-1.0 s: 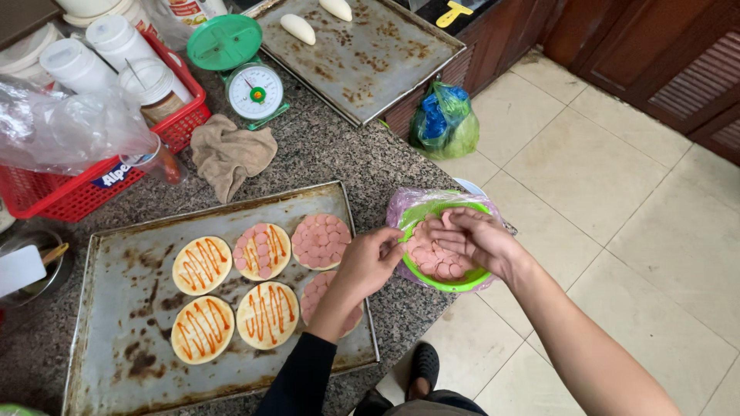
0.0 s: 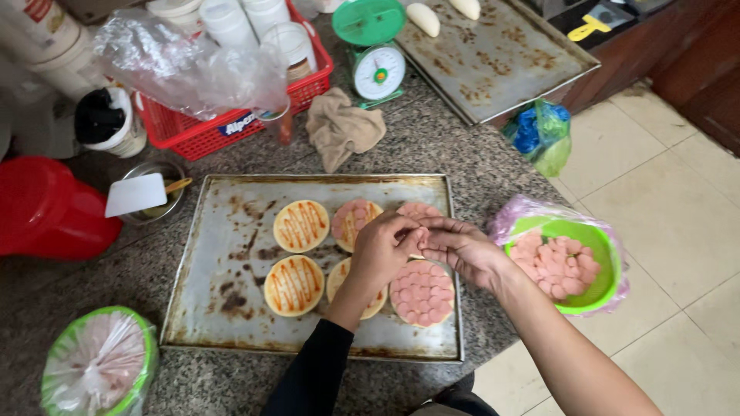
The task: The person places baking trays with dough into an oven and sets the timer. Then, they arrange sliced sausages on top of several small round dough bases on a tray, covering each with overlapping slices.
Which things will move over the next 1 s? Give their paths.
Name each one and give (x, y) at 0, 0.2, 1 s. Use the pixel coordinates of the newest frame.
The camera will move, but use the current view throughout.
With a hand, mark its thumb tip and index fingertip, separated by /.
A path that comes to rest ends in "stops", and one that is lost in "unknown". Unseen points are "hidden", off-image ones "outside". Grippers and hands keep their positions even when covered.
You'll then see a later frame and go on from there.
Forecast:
handful of pink sausage slices: (432, 240) (416, 233) (402, 232)
single pink sausage slice: (420, 235) (375, 225) (342, 240)
left hand: (423, 231)/(418, 226) (377, 226)/(367, 229) (338, 236)/(337, 237)
right hand: (431, 235)/(422, 225) (413, 229)/(406, 220) (402, 228)/(396, 221)

